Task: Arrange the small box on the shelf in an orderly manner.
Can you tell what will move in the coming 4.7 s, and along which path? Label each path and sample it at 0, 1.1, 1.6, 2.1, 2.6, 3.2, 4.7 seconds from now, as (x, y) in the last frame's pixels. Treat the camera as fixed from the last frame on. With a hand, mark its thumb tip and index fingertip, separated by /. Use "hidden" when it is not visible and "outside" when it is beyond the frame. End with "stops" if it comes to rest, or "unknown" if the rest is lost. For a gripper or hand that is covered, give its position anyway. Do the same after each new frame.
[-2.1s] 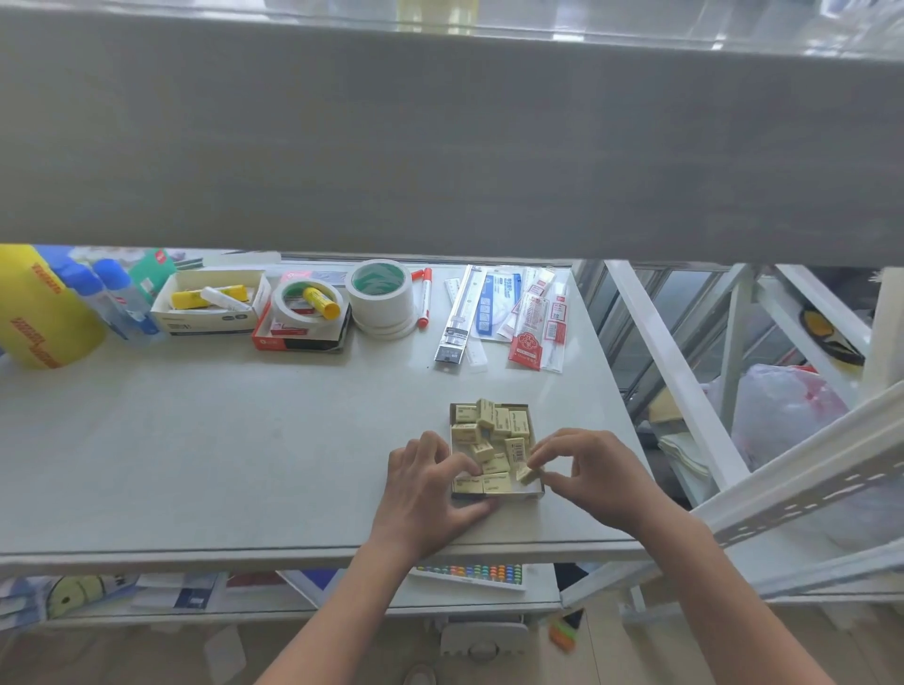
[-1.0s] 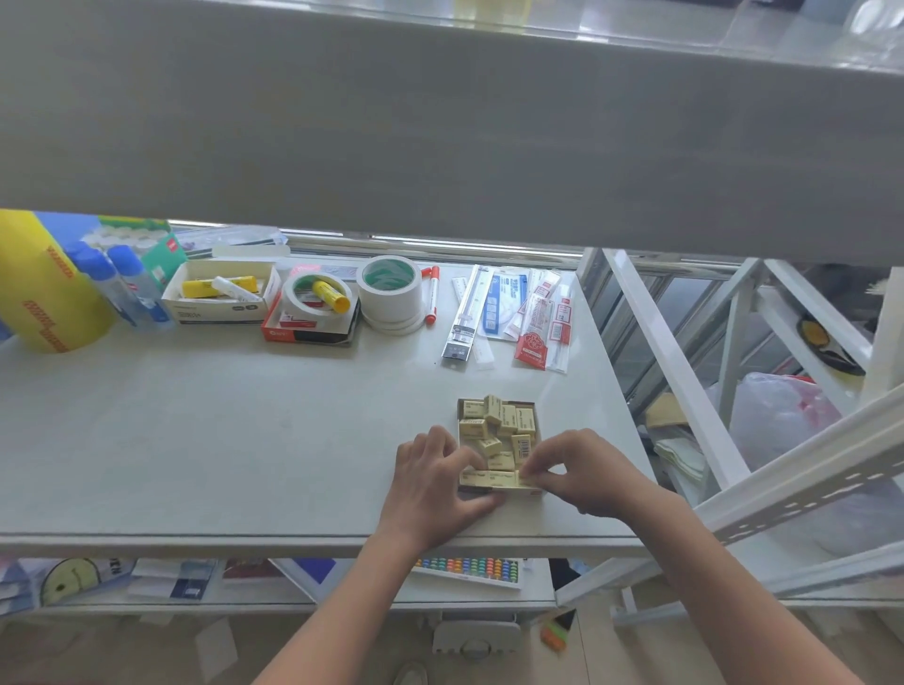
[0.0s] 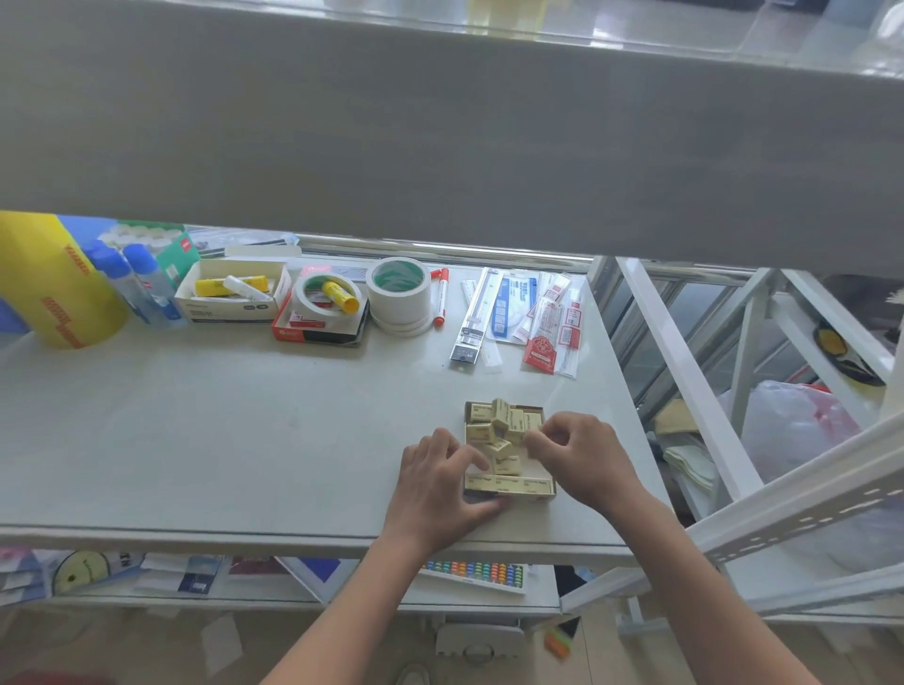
left hand: (511, 500)/(485, 467) (512, 493)/(481, 462) (509, 497)/(469, 474) (509, 497)/(475, 473) (511, 500)/(489, 463) (509, 497)/(485, 469) (508, 500)/(471, 455)
right hand: (526, 436)/(536, 453) (487, 465)/(479, 465) (501, 427)/(505, 427) (500, 452)/(508, 442) (514, 467)/(513, 468) (492, 447)/(517, 429) (491, 442)/(479, 437)

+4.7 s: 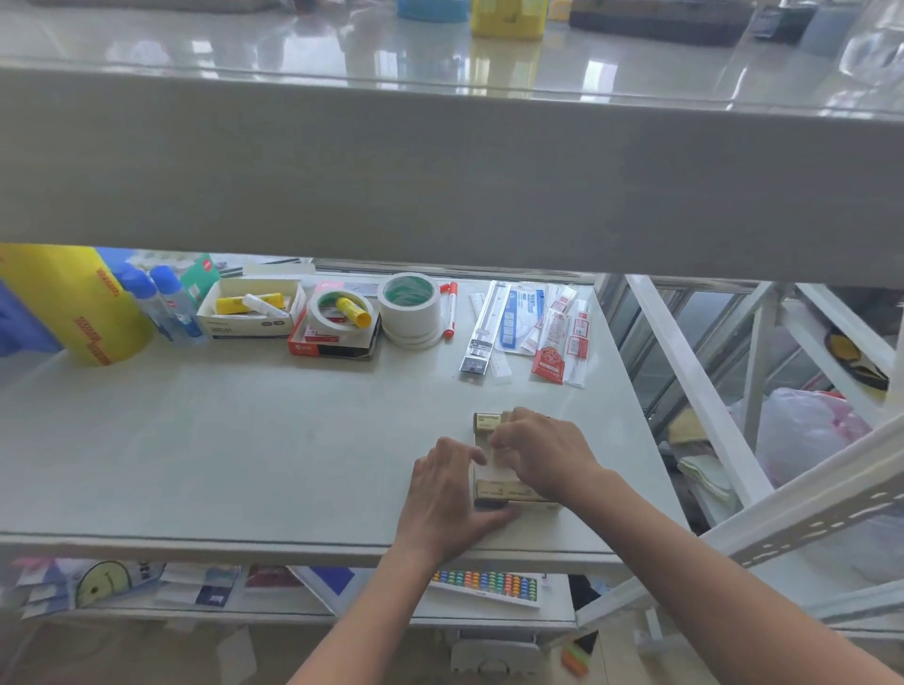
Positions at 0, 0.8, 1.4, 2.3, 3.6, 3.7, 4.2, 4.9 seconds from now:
small cream eraser: (504, 422) (522, 427) (526, 429) (535, 411) (518, 475) stops
small cream eraser: hidden hidden hidden hidden (542, 429) (542, 427) (540, 421) (543, 468)
right hand: (502, 452)/(490, 447) (518, 438)/(514, 418) (519, 441)/(519, 415) (541, 413)/(545, 411) (534, 444)/(539, 423) (532, 438)/(540, 426) (545, 424)/(541, 421) (544, 466)/(538, 463)

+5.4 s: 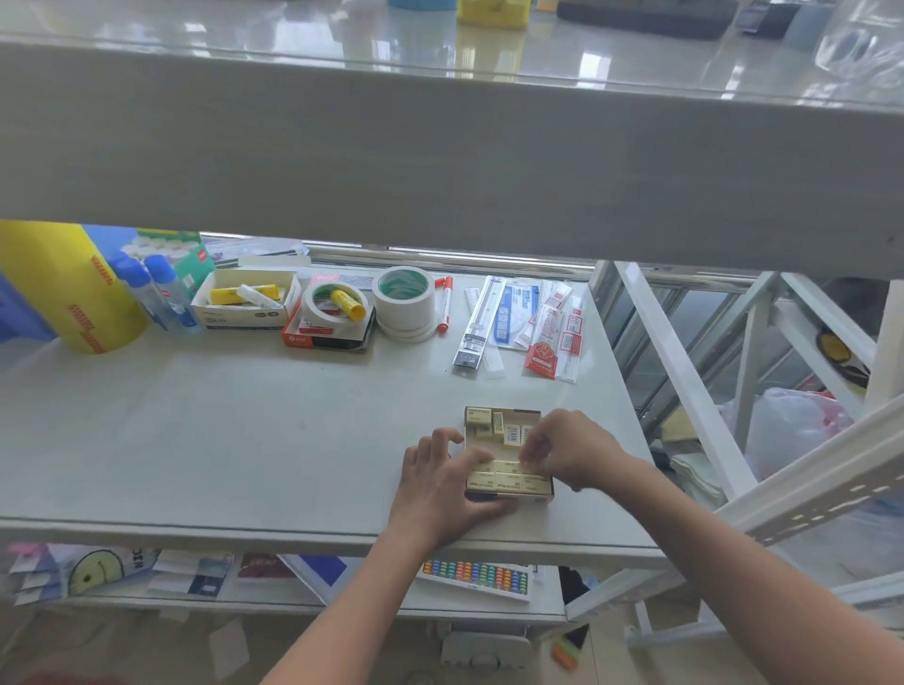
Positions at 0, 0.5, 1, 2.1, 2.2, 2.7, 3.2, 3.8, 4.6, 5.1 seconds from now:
small cream eraser: (530, 434) (533, 435) (477, 456) (481, 465) stops
small cream eraser: (513, 434) (513, 434) hidden (507, 458) stops
small cream eraser: (497, 421) (497, 421) (497, 421) (497, 421) (497, 421) (495, 420) (517, 410) (535, 464) stops
left hand: (516, 504)/(488, 455) (514, 506)/(489, 453) (514, 505)/(478, 435) (515, 505)/(486, 447) stops
right hand: (535, 467)/(523, 467) (523, 449)/(538, 444) (489, 450)/(476, 450) (511, 448)/(520, 464) (513, 448)/(528, 471) (480, 424)/(489, 416) (524, 409)/(520, 403) (534, 468)/(525, 460) (530, 468)/(533, 469) (467, 413)/(489, 411)

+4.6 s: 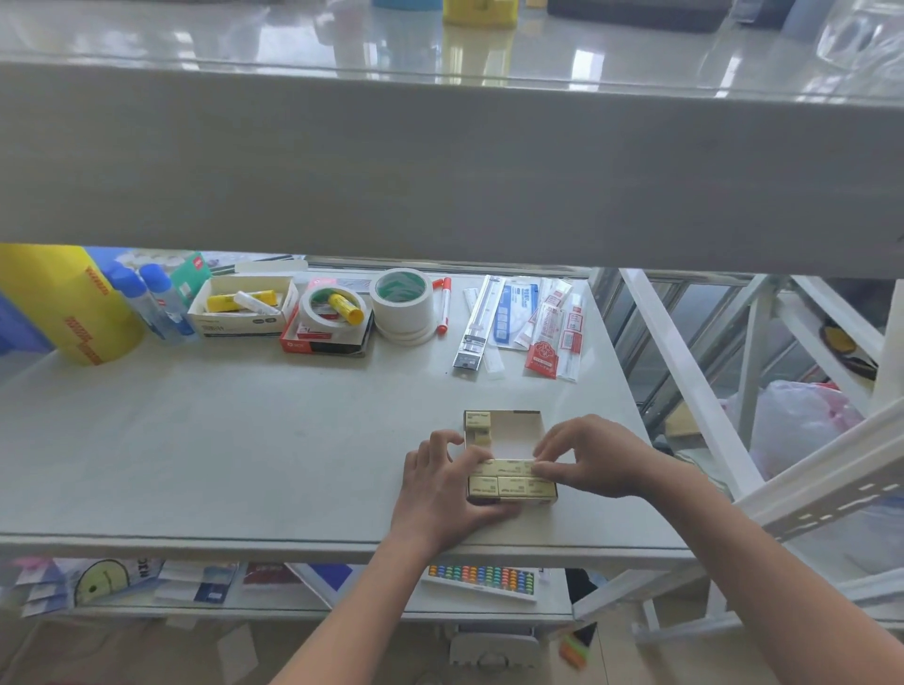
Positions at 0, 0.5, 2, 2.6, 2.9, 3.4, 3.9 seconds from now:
small cream eraser: (477, 419) (476, 420) (480, 420) (480, 448) stops
left hand: (520, 508)/(488, 454) (518, 506)/(487, 453) (520, 507)/(487, 449) (518, 508)/(472, 438) (519, 508)/(473, 438) (520, 507)/(477, 442) (520, 508)/(474, 449)
right hand: (533, 470)/(536, 471) (468, 415)/(491, 412) (476, 417)/(482, 408) (474, 444)/(474, 438) (475, 443)/(484, 441) (493, 434)/(496, 446) (507, 434)/(504, 431)

